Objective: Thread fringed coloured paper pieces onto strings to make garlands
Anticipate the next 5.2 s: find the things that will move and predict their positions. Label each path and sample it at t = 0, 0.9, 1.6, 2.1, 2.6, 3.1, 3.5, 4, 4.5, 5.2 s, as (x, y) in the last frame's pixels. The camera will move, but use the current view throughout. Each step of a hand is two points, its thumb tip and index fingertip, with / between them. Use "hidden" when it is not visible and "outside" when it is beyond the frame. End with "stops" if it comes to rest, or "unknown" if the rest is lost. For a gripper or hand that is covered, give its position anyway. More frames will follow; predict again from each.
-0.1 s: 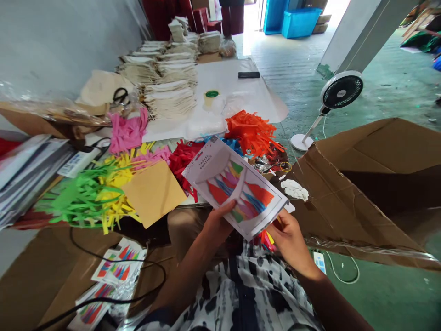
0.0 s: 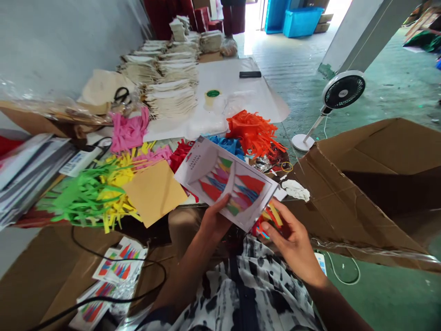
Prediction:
printed tassel garland packet: (231, 184) (238, 186) (220, 174) (233, 181) (259, 236) (248, 255) (246, 255) (243, 258) (248, 252) (249, 254)
left hand: (230, 196)/(235, 191) (238, 202)/(246, 197) (218, 182)/(223, 177) (253, 195)/(269, 209) (253, 258)/(257, 217) (248, 259)/(248, 247) (237, 255)/(236, 247) (236, 248)/(233, 241) (245, 256)/(231, 229) (233, 244)/(230, 235)
right hand: (262, 223)/(262, 198) (269, 227)/(259, 231) (277, 190)/(274, 190) (259, 190)/(252, 182) (277, 254)/(258, 250) (270, 257)/(252, 242) (292, 254)/(281, 243) (260, 252)/(270, 219) (267, 244)/(278, 230) (274, 239)/(274, 233)

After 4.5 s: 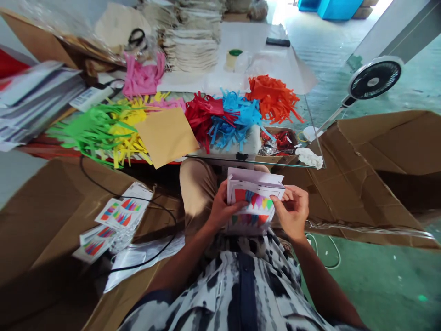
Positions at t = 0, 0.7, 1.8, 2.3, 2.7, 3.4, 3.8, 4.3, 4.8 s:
printed tassel garland packet: (252, 203) (254, 202) (256, 202) (256, 203) (255, 202) (250, 201) (248, 200) (247, 199) (243, 199)
left hand: (249, 204)/(237, 183) (241, 188)/(238, 182) (248, 180)/(249, 177) (247, 183)/(249, 181) (249, 183)/(249, 181) (238, 180)/(240, 178) stops
right hand: (272, 199)/(286, 187) (281, 193)/(282, 188) (284, 189)/(281, 187) (283, 192)/(279, 189) (283, 193)/(278, 189) (278, 193)/(275, 186) (274, 192)/(272, 186) (260, 192)/(262, 181) (254, 193)/(246, 189)

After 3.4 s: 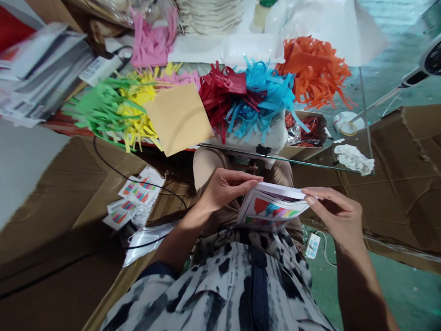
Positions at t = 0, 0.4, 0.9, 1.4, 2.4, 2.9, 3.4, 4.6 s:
printed tassel garland packet: (271, 207) (269, 206) (267, 205) (263, 204) (265, 206) (261, 205) (261, 203) (266, 198)
left hand: (259, 182)/(261, 178) (257, 183)/(258, 177) (260, 183)/(262, 180) (258, 182)/(260, 178) (265, 189)/(259, 180) (262, 191)/(259, 187) (264, 190)/(263, 187) (259, 192)/(265, 189)
right hand: (306, 201)/(304, 193) (301, 198)/(299, 192) (283, 197)/(288, 185) (275, 197)/(267, 193) (269, 189)/(261, 185) (271, 189)/(262, 189) (273, 189)/(264, 190) (273, 183)/(265, 187)

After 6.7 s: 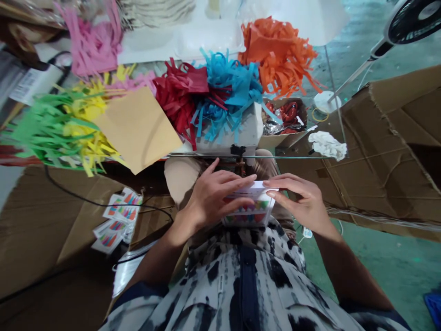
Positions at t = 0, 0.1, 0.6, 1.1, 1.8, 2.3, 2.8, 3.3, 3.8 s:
printed tassel garland packet: (251, 205) (249, 206) (244, 208) (246, 211) (256, 150) (200, 123) stops
brown paper sheet: (138, 129) (138, 129) (138, 129) (138, 129) (138, 129) (148, 135) (141, 119) (212, 110) (233, 136)
left hand: (252, 200)/(256, 180) (254, 200)/(256, 179) (251, 196)/(256, 180) (243, 207)/(241, 192) (127, 108)/(140, 111) (99, 147)/(93, 138) (74, 144)/(70, 129) (79, 1)/(143, 37) (204, 32)/(226, 102)
right hand: (269, 194)/(264, 185) (267, 193)/(262, 187) (262, 197)/(256, 184) (271, 201)/(267, 195) (281, 69)/(281, 79) (182, 112)/(181, 102) (154, 110)/(158, 106) (252, 39)/(251, 51) (246, 81)/(237, 57)

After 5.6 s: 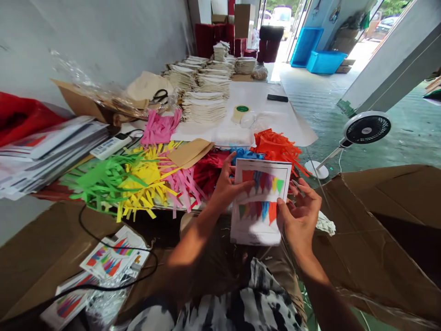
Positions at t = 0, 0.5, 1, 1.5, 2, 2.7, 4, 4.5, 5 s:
printed tassel garland packet: (260, 202) (253, 279) (259, 295) (263, 295) (258, 293) (256, 290) hidden hidden hidden
left hand: (255, 182)/(237, 156) (248, 269)/(242, 240) (262, 272)/(262, 258) (263, 271)/(265, 256) (265, 261)/(268, 249) (265, 261)/(267, 249) outside unknown
right hand: (280, 201)/(302, 188) (267, 256)/(283, 231) (277, 273)/(299, 249) (286, 272)/(306, 252) (274, 265)/(275, 265) (269, 254)/(273, 254) unknown

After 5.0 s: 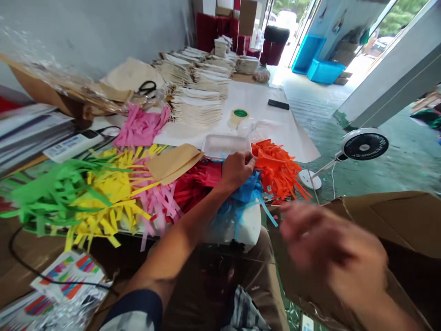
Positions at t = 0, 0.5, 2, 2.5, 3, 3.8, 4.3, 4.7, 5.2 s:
orange fringed paper piece: hidden (270, 161) (382, 158) (357, 222) (299, 306) (263, 244) (263, 242) (260, 237) (259, 236)
left hand: (255, 159)/(254, 165) (253, 153)/(255, 153) (259, 155)/(257, 157) (392, 233)/(379, 201) (314, 300)/(306, 291) (264, 260)/(273, 245) (257, 247)/(259, 245) (251, 227)/(247, 228) (250, 223)/(246, 224)

